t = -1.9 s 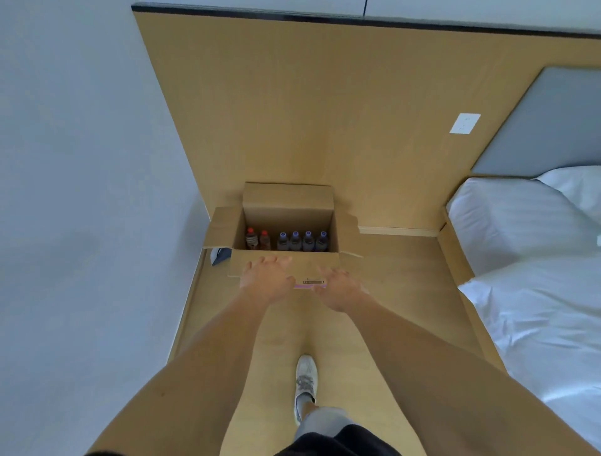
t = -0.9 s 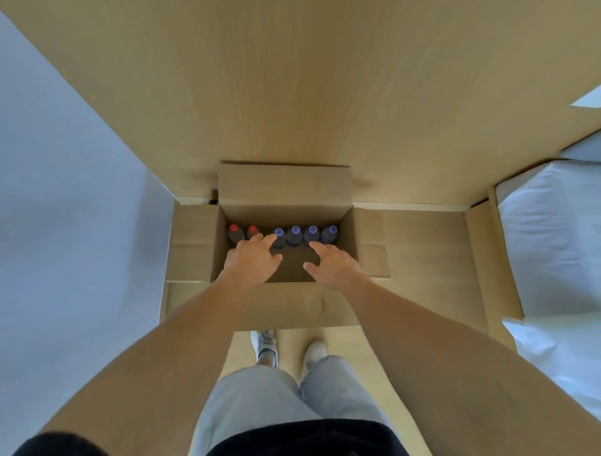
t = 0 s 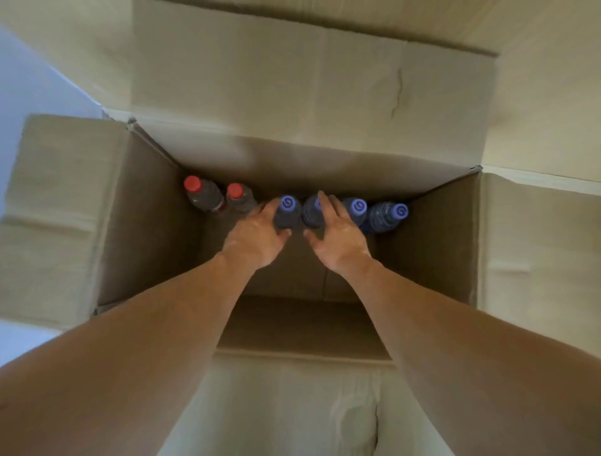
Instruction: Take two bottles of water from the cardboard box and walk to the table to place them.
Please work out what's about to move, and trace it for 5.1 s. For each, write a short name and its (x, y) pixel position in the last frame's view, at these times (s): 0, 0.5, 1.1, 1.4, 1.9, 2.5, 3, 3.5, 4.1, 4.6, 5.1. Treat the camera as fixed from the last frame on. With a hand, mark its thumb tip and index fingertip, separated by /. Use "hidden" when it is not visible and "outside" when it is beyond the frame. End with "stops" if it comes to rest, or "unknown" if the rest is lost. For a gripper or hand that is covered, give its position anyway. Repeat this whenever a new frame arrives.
purple-capped water bottle: (287, 212) (287, 213) (286, 222) (288, 233) (281, 238) (276, 248) (373, 203) hidden hidden hidden hidden
purple-capped water bottle: (313, 212) (313, 219) (316, 233) (317, 240) (313, 250) (336, 244) (558, 206) hidden hidden hidden hidden
left hand: (289, 228)/(279, 195) (287, 229)/(282, 197) (285, 233)/(286, 202) (284, 249)/(284, 208) (285, 259)/(275, 223) (292, 218)/(289, 222) (524, 215)/(471, 173) unknown
right hand: (305, 229)/(321, 189) (314, 235)/(317, 207) (317, 242)/(319, 216) (313, 255)/(322, 222) (305, 261)/(318, 234) (339, 204)/(318, 212) unknown

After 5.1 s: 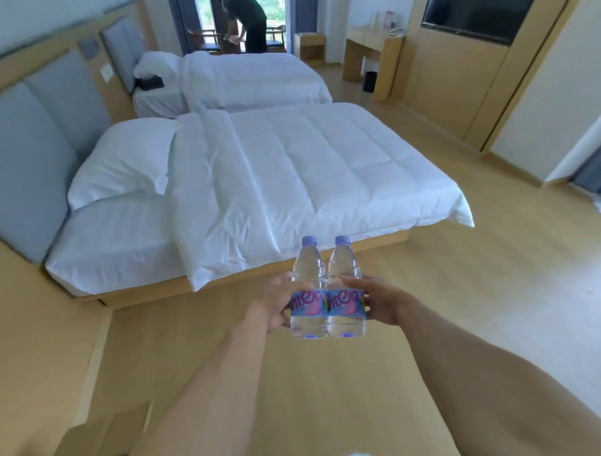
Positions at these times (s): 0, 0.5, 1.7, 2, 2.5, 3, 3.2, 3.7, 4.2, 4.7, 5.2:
purple-capped water bottle: (308, 291) (424, 248) (536, 178) (568, 164) (564, 139) (546, 113) (535, 110) (522, 90) (485, 78) (455, 68) (432, 59)
purple-capped water bottle: (345, 291) (457, 264) (560, 192) (593, 175) (585, 148) (563, 118) (551, 114) (533, 95) (494, 83) (465, 69) (440, 59)
left hand: (315, 290)/(310, 282) (434, 246)/(423, 240) (543, 175)/(539, 175) (575, 161)/(568, 161) (572, 135)/(560, 139) (553, 108)/(542, 111) (543, 104)/(529, 109) (529, 86)/(517, 91) (489, 76)/(483, 78) (457, 67)/(454, 68) (434, 58)/(430, 59)
right hand: (339, 283)/(336, 281) (454, 257)/(450, 260) (561, 184)/(555, 192) (594, 168)/(587, 176) (584, 141)/(580, 149) (563, 112)/(559, 119) (551, 108)/(547, 115) (533, 90)/(529, 97) (494, 79)/(491, 84) (464, 66)/(462, 70) (439, 57)/(438, 60)

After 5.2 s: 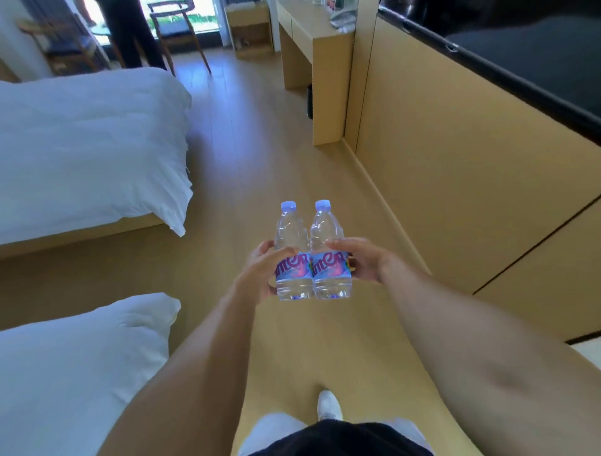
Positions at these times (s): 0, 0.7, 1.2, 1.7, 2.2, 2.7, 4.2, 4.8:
purple-capped water bottle: (293, 254) (253, 153) (233, 109) (230, 76) (226, 62) (221, 43) outside outside
purple-capped water bottle: (330, 253) (277, 150) (254, 109) (247, 75) (241, 60) (234, 44) (278, 3) outside
left hand: (298, 253)/(291, 246) (256, 149)/(253, 149) (235, 106)/(233, 107) (232, 71)/(228, 75) (228, 56)/(225, 62) (223, 39)/(221, 43) outside outside
right hand: (324, 247)/(324, 248) (272, 144)/(275, 149) (248, 102)/(251, 111) (241, 68)/(244, 77) (236, 54)/(239, 63) (229, 39)/(232, 46) outside/(278, 4) outside

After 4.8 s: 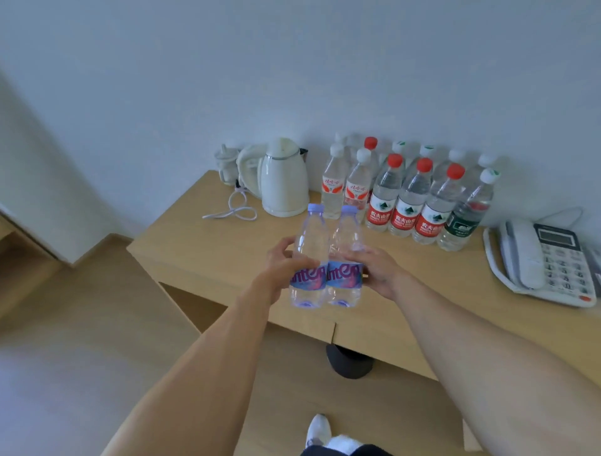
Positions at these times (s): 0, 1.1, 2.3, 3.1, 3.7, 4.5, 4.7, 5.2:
purple-capped water bottle: (310, 260) (316, 197) (319, 187) (317, 182) (316, 183) (300, 167) stops
purple-capped water bottle: (346, 260) (335, 180) (328, 163) (324, 153) (324, 158) (313, 155) stops
left hand: (317, 266)/(306, 244) (327, 228)/(322, 205) (331, 215)/(320, 196) (327, 199)/(324, 184) (327, 199)/(324, 185) (339, 137)/(335, 128) (358, 137)/(356, 127) (438, 181)/(441, 173)
right hand: (340, 254)/(339, 253) (349, 238)/(363, 218) (344, 223)/(366, 213) (352, 205)/(364, 195) (353, 206)/(366, 194) (380, 190)/(386, 182) (393, 189)/(400, 182) (471, 221)/(482, 225)

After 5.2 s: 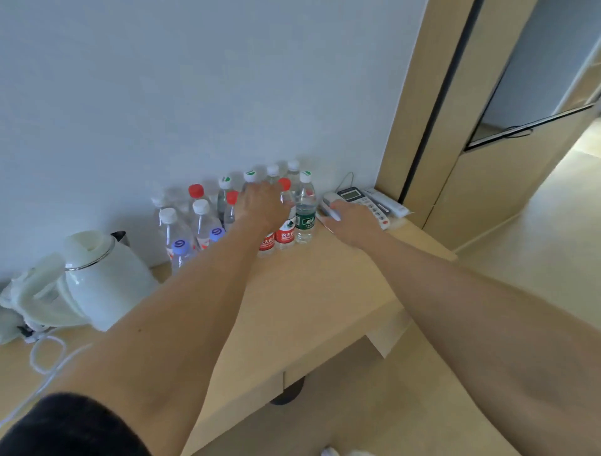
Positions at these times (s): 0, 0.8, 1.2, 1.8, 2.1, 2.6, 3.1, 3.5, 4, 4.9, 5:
left hand: (284, 199)/(279, 191) (562, 271)/(545, 260) outside outside outside outside outside outside outside outside outside
right hand: (324, 217)/(329, 214) (590, 291)/(594, 284) outside outside outside outside outside outside outside outside outside

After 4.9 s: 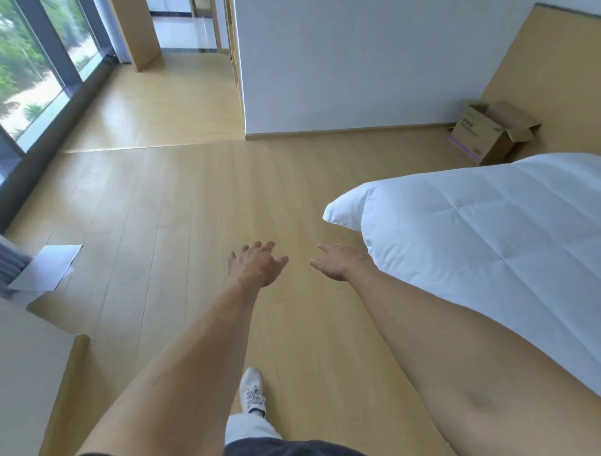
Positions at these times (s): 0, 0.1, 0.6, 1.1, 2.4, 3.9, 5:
left hand: (286, 255)/(272, 243) (275, 233)/(265, 223) (263, 158)/(258, 153) (287, 110)/(283, 107) (348, 69)/(351, 68) (442, 62)/(446, 63) (494, 66)/(497, 68)
right hand: (310, 259)/(320, 243) (296, 236)/(307, 223) (281, 168)/(291, 157) (298, 114)/(307, 109) (353, 76)/(363, 78) (444, 64)/(454, 66) (498, 68)/(503, 73)

